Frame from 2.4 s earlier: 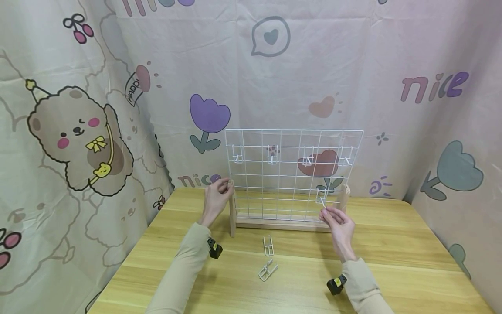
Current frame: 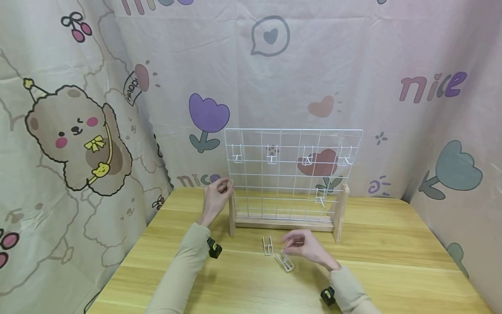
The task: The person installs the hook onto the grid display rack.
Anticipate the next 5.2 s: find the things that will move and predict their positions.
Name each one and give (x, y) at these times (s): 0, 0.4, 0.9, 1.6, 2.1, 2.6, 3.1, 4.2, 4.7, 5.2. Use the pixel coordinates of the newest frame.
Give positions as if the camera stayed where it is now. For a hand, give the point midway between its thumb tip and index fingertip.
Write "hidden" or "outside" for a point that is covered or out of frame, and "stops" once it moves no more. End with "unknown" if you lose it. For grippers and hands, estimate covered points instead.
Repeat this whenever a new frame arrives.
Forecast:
white wire hook: (285, 262) (294, 260) (294, 259) (294, 259) (294, 260) (294, 260) (294, 261) (295, 259) (293, 255) (292, 248)
right hand: (279, 251) (290, 251) (291, 260) (290, 260) (291, 261) (292, 264) (294, 265) (294, 264) (294, 260) (293, 254)

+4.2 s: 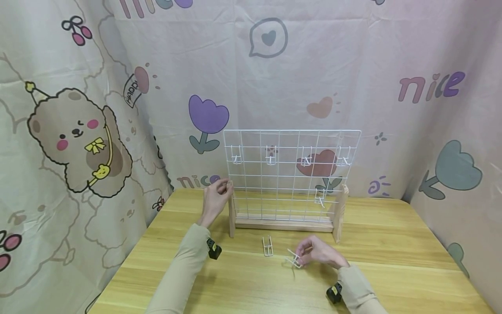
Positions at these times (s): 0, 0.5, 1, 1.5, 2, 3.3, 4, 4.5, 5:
white wire hook: (294, 259) (293, 255) (292, 249) (292, 242) (293, 235) (291, 213) (289, 207) (288, 202) (287, 197)
right hand: (294, 265) (293, 261) (292, 255) (291, 248) (290, 240) (288, 219) (286, 211) (285, 205) (284, 201)

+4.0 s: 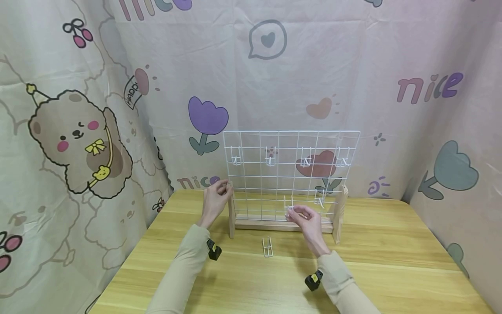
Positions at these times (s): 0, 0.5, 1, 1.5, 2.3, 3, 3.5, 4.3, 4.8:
white wire hook: (289, 208) (288, 202) (287, 198) stops
right hand: (286, 212) (285, 206) (283, 202) (284, 199) (283, 199) (283, 204) (282, 204) (285, 213) (270, 231)

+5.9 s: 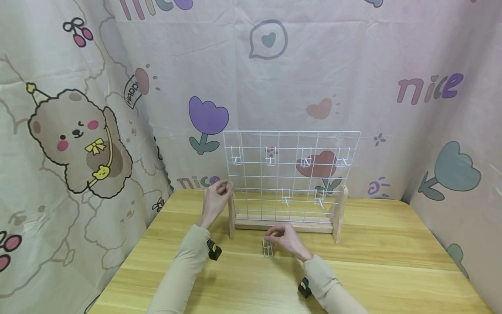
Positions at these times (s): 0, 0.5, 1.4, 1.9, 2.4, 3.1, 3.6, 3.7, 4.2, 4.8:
white wire hook: (267, 248) (273, 251) (285, 257) stops
right hand: (260, 241) (267, 245) (283, 256) (284, 258) (285, 259) stops

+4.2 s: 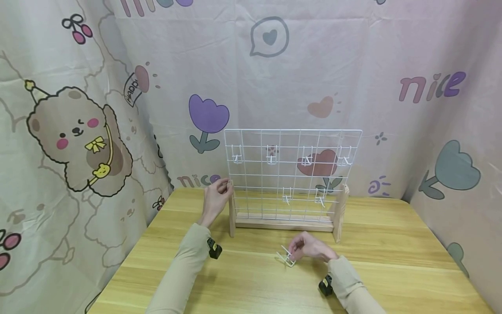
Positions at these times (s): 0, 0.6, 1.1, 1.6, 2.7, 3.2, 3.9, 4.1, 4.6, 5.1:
white wire hook: (287, 256) (287, 255) (283, 248) (280, 239) (271, 227) (264, 218) (258, 205) (257, 202) (254, 198) (254, 195)
right hand: (286, 261) (287, 261) (283, 254) (278, 245) (268, 231) (261, 223) (255, 210) (253, 207) (251, 201) (250, 197)

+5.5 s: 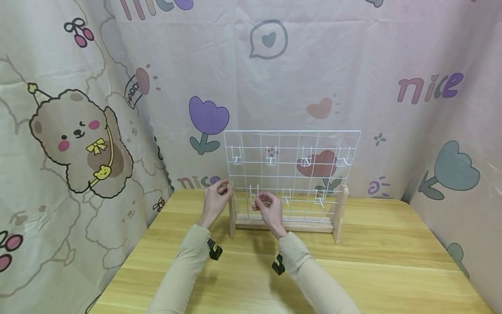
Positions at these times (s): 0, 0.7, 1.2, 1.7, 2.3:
right hand: (251, 199) (250, 202) (251, 205) (252, 206) (257, 214)

